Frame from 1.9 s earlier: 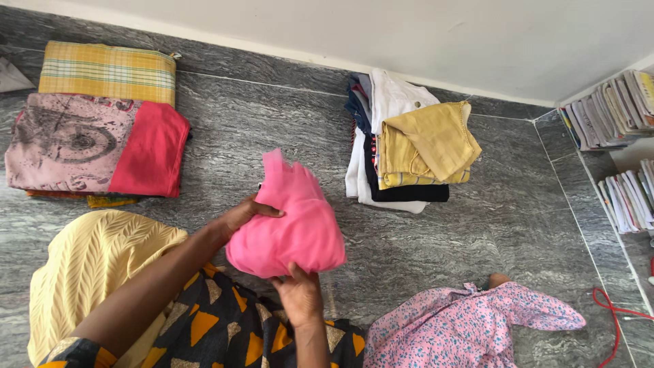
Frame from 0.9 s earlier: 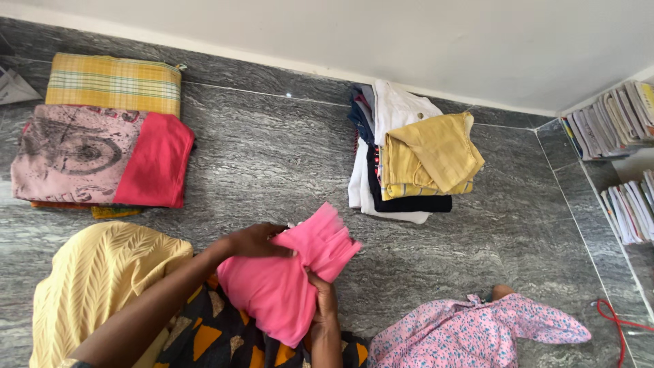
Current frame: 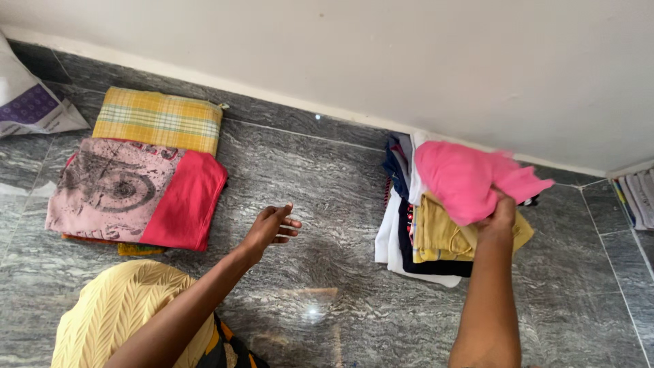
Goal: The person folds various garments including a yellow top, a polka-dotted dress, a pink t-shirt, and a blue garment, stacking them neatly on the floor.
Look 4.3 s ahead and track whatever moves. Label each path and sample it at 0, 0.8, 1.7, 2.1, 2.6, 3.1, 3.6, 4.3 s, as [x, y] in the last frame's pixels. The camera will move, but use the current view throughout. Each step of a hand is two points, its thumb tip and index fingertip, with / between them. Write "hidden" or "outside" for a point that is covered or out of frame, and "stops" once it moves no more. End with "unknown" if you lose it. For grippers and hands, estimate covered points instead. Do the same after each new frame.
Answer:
bright pink bundled garment: [472, 180] [461, 171] [484, 188] stops
red and pink printed t-shirt: [138, 192] [138, 192] [138, 192] [137, 191] [243, 225] [325, 324] [318, 311] [316, 304]
left hand: [288, 204]/[290, 213] [285, 199]/[278, 199] [199, 224]/[207, 182] [180, 217]/[176, 205] [210, 197]/[205, 196] [307, 241]/[287, 224] [325, 353]/[327, 323] [320, 333]/[317, 328]
right hand: [496, 179]/[492, 174] [466, 166]/[516, 172] [339, 362]/[374, 337] [338, 366]/[371, 340] [341, 365]/[373, 339] [358, 365]/[374, 340] [342, 346]/[344, 335] [347, 342]/[343, 331]

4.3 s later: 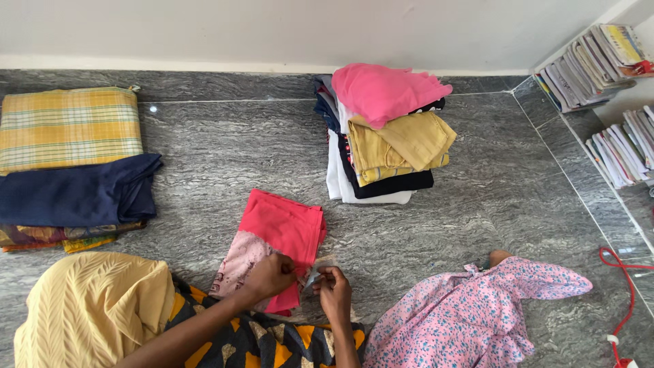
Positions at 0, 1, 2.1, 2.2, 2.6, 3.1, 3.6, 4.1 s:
red and pink printed t-shirt: [274, 245] [240, 238] [279, 247] [291, 249] [305, 245] [299, 245] [304, 241] [305, 244]
left hand: [293, 276]/[290, 273] [234, 239]/[225, 201] [252, 272]/[241, 204] [250, 272]/[240, 205] [273, 260]/[258, 203] [248, 252]/[233, 194] [237, 233]/[218, 189] [235, 229]/[215, 188]
right hand: [323, 279]/[318, 271] [307, 267]/[326, 252] [325, 249]/[326, 241] [395, 244]/[392, 242] [401, 273]/[431, 270] [336, 264]/[363, 247] [366, 257]/[392, 240] [392, 260]/[413, 253]

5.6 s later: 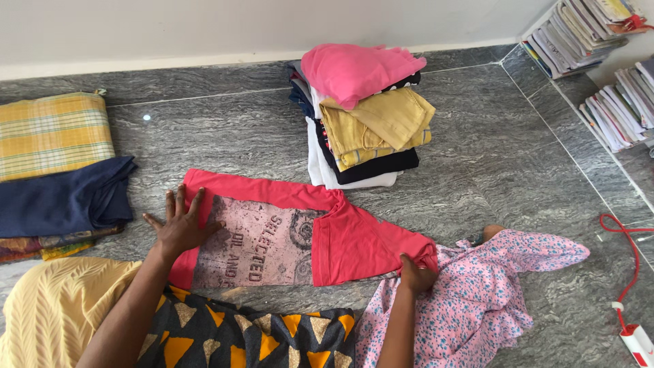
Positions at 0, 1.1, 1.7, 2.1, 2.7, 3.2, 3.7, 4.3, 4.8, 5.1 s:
red and pink printed t-shirt: [296, 237] [293, 236] [293, 234] [270, 231] [265, 232] [265, 231] [278, 232] [266, 230] [254, 228] [256, 228]
left hand: [223, 225]/[201, 189] [224, 225]/[202, 189] [224, 226]/[201, 189] [225, 226]/[203, 190] [225, 227]/[203, 190] [224, 226]/[202, 189] [215, 232]/[193, 187] [211, 190]/[236, 195] [243, 229]/[231, 209] [232, 232]/[218, 212]
right hand: [403, 250]/[420, 262] [401, 253]/[409, 255] [411, 248]/[417, 252] [329, 232]/[331, 233] [280, 256]/[297, 224] [285, 238]/[295, 218] [390, 237]/[390, 228] [350, 230]/[352, 226] [334, 242]/[349, 233] [319, 244]/[336, 239]

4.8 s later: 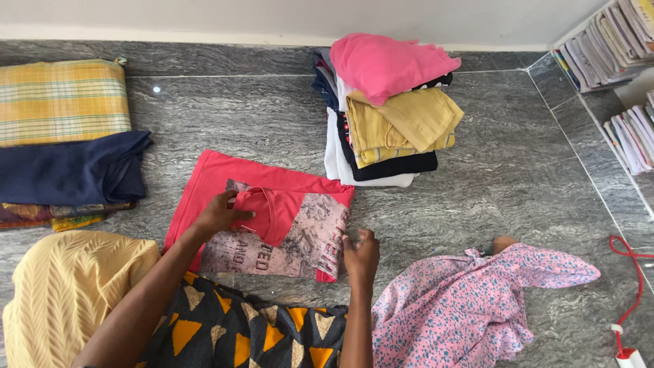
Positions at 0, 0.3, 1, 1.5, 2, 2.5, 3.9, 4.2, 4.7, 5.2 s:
red and pink printed t-shirt: [264, 215] [265, 215] [279, 230] [245, 224] [246, 221] [249, 222] [248, 215] [255, 211] [261, 267] [511, 202]
left hand: [253, 214]/[241, 193] [241, 216]/[228, 194] [247, 197]/[249, 199] [223, 179]/[227, 176] [237, 201]/[239, 196] [227, 235]/[217, 191] [235, 233]/[228, 234] [241, 231]/[239, 222] [242, 199]/[244, 190] [212, 187]/[216, 186]
right hand: [343, 237]/[358, 229] [327, 237]/[344, 234] [347, 241]/[352, 236] [296, 235]/[324, 212] [305, 239]/[335, 221] [304, 238]/[336, 219] [207, 269]/[249, 226] [207, 258]/[247, 223] [300, 249]/[299, 229] [476, 173]/[461, 169]

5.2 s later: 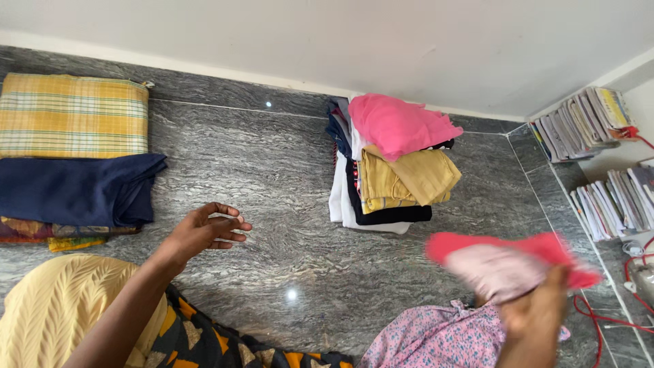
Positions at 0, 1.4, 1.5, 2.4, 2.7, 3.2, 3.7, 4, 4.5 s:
red and pink printed t-shirt: [508, 265] [415, 153] [411, 148] [418, 154] stops
navy blue garment: [80, 191] [80, 191] [80, 191] [80, 191] [80, 191] [80, 191] [66, 187] [227, 196] [323, 268]
left hand: [234, 220]/[235, 217] [247, 226]/[239, 221] [244, 225]/[237, 221] [236, 218]/[229, 217] [186, 190]/[185, 184] [103, 176]/[31, 199] [111, 180]/[102, 179] [229, 208]/[230, 194] [285, 268]/[280, 248]
right hand: [477, 234]/[463, 226] [383, 151]/[405, 136] [363, 160]/[390, 132] [415, 124]/[432, 123] [443, 137]/[468, 135] [327, 261]/[349, 250] [314, 296]/[335, 278] [310, 300]/[332, 280] [338, 294]/[343, 290]

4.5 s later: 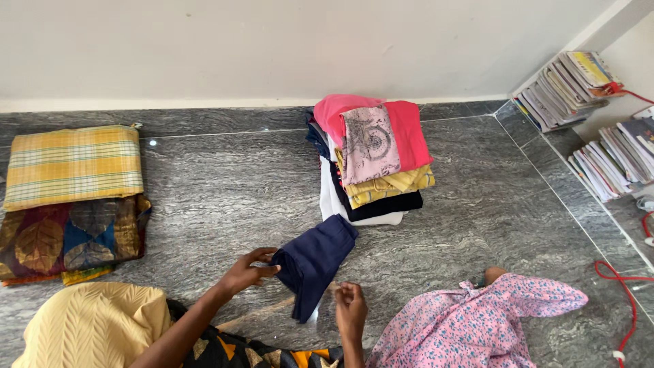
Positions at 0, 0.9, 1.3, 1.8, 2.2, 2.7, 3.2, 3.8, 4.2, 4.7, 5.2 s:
navy blue garment: [314, 262] [306, 268] [297, 264] [294, 269] [299, 266] [306, 270] [307, 279] [308, 278] [288, 271] [287, 272] [301, 272]
left hand: [278, 268]/[274, 250] [251, 242]/[250, 249] [261, 269]/[256, 255] [247, 270]/[230, 273] [279, 283]/[278, 251] [271, 274]/[269, 257] [273, 280]/[270, 272] [274, 279]/[265, 268] [221, 245]/[203, 223] [266, 289]/[262, 244] [245, 277]/[233, 245]
right hand: [336, 286]/[341, 282] [273, 305]/[276, 278] [296, 305]/[308, 281] [334, 303]/[332, 299] [333, 302]/[331, 294] [336, 296]/[343, 288] [307, 294]/[320, 286] [264, 308]/[266, 290] [325, 288]/[338, 273] [315, 298]/[332, 270] [334, 300]/[351, 275]

